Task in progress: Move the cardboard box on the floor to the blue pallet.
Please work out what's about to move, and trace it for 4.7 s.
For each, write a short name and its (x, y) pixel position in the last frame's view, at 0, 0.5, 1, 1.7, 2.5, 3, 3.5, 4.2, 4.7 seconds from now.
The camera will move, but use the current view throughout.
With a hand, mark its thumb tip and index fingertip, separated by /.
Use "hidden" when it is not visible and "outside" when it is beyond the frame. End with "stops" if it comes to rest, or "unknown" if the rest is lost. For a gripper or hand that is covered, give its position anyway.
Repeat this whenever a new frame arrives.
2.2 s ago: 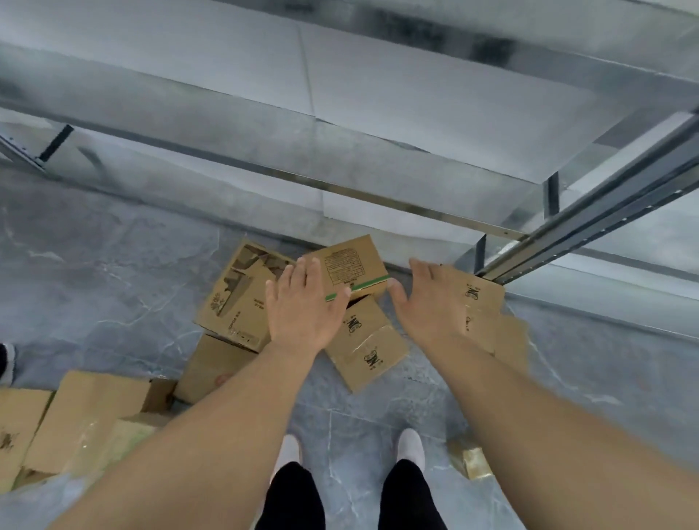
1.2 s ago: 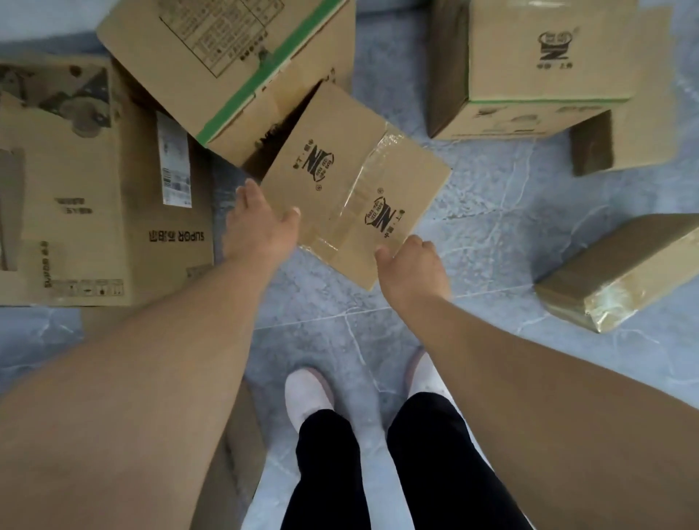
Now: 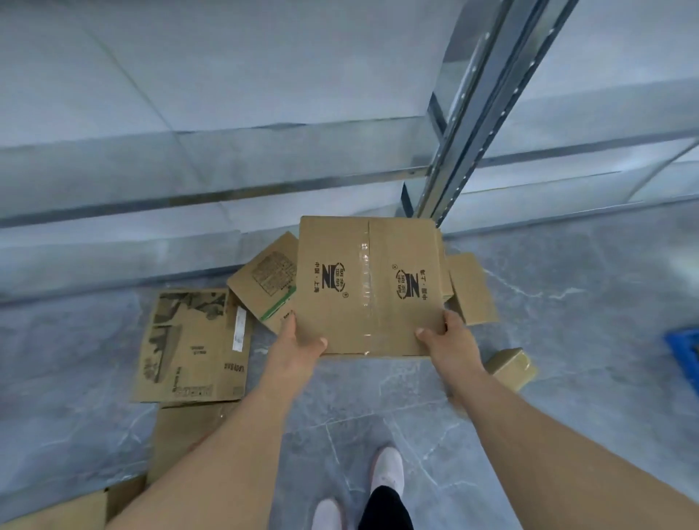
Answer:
small taped cardboard box with black logos: (369, 286) (693, 317) hidden hidden outside outside outside outside outside
left hand: (323, 335)/(304, 306) (446, 350)/(416, 279) outside outside outside outside outside outside outside
right hand: (419, 326)/(431, 309) (673, 385)/(687, 346) outside outside outside outside outside outside outside

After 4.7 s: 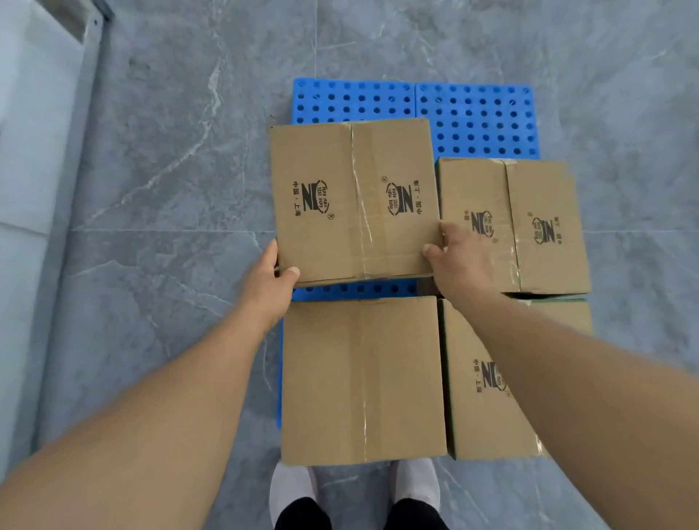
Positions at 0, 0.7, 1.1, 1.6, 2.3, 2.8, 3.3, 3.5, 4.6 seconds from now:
small taped cardboard box with black logos: (356, 202) (359, 230) (364, 232) (366, 232) (366, 232) (366, 232) (366, 232) (366, 232) hidden
left hand: (292, 265)/(284, 234) (304, 285)/(306, 261) (307, 283)/(297, 254) (291, 297)/(258, 274) (299, 343)/(280, 334) (281, 360)/(239, 322) unknown
right hand: (427, 242)/(437, 224) (421, 265)/(431, 261) (419, 271)/(426, 264) (426, 282)/(430, 278) (429, 326)/(457, 320) (388, 336)/(417, 317) unknown

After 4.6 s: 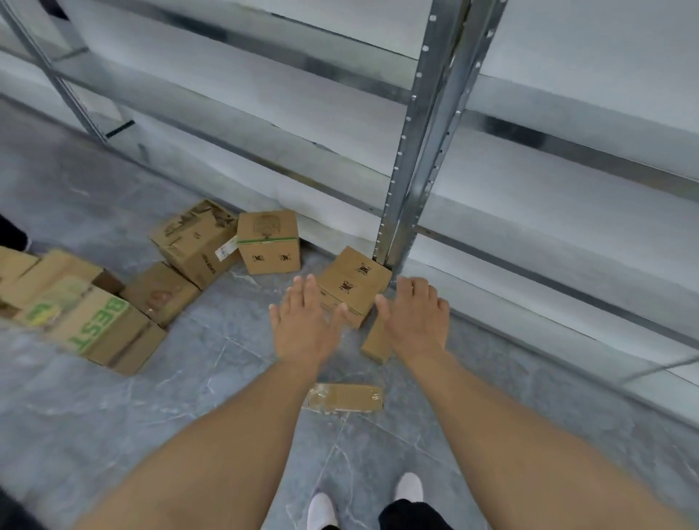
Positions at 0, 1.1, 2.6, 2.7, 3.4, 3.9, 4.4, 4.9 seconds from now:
cardboard box with green stripe and printed table: (269, 240) (269, 240) (266, 228) (265, 227) (256, 212) (302, 227) (452, 372) outside
left hand: (340, 300)/(306, 270) (184, 221)/(158, 203) (246, 255)/(241, 249) (245, 253)/(239, 246) (235, 214)/(236, 195) (269, 223)/(282, 198) (391, 336)/(418, 310) outside
right hand: (381, 293)/(400, 279) (219, 216)/(241, 206) (290, 252)/(297, 249) (289, 250)/(296, 248) (288, 220)/(302, 213) (322, 260)/(354, 254) (451, 454)/(482, 464) outside

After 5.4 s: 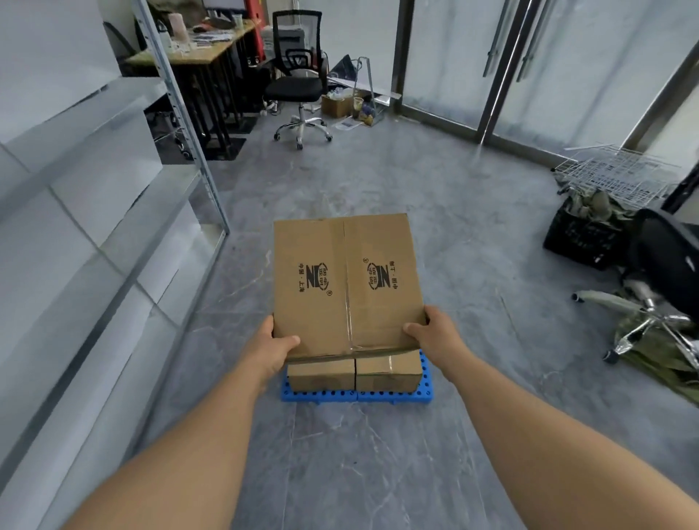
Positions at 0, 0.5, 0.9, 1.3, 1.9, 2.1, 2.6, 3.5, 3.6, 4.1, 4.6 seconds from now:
cardboard box with green stripe and printed table: (347, 286) (454, 205) (493, 176) (467, 161) (423, 153) (419, 159) (400, 184) (385, 240) stops
left hand: (296, 335)/(287, 315) (408, 240)/(396, 227) (452, 210)/(434, 198) (436, 193)/(420, 185) (409, 186)/(390, 184) (407, 194)/(389, 195) (402, 216)/(388, 217) (396, 267)/(385, 273) stops
right hand: (404, 322)/(410, 314) (499, 240)/(501, 238) (536, 204)/(534, 204) (502, 185)/(500, 184) (450, 169)/(445, 168) (442, 174)/(439, 174) (419, 190)/(413, 190) (394, 239)/(388, 240) stops

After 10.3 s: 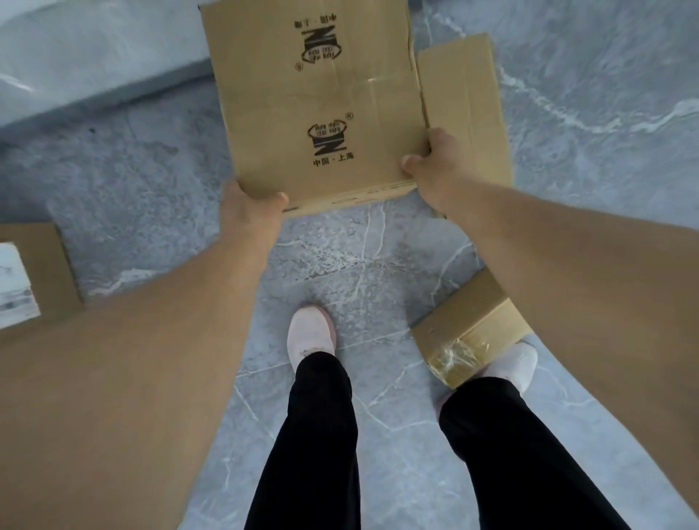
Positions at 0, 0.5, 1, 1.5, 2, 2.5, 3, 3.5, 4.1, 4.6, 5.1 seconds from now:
cardboard box with black logos and green edge: (319, 96) (526, 22) hidden hidden hidden hidden hidden hidden hidden hidden outside
left hand: (279, 190)/(250, 178) (391, 232)/(303, 166) unknown
right hand: (405, 153)/(415, 143) outside unknown

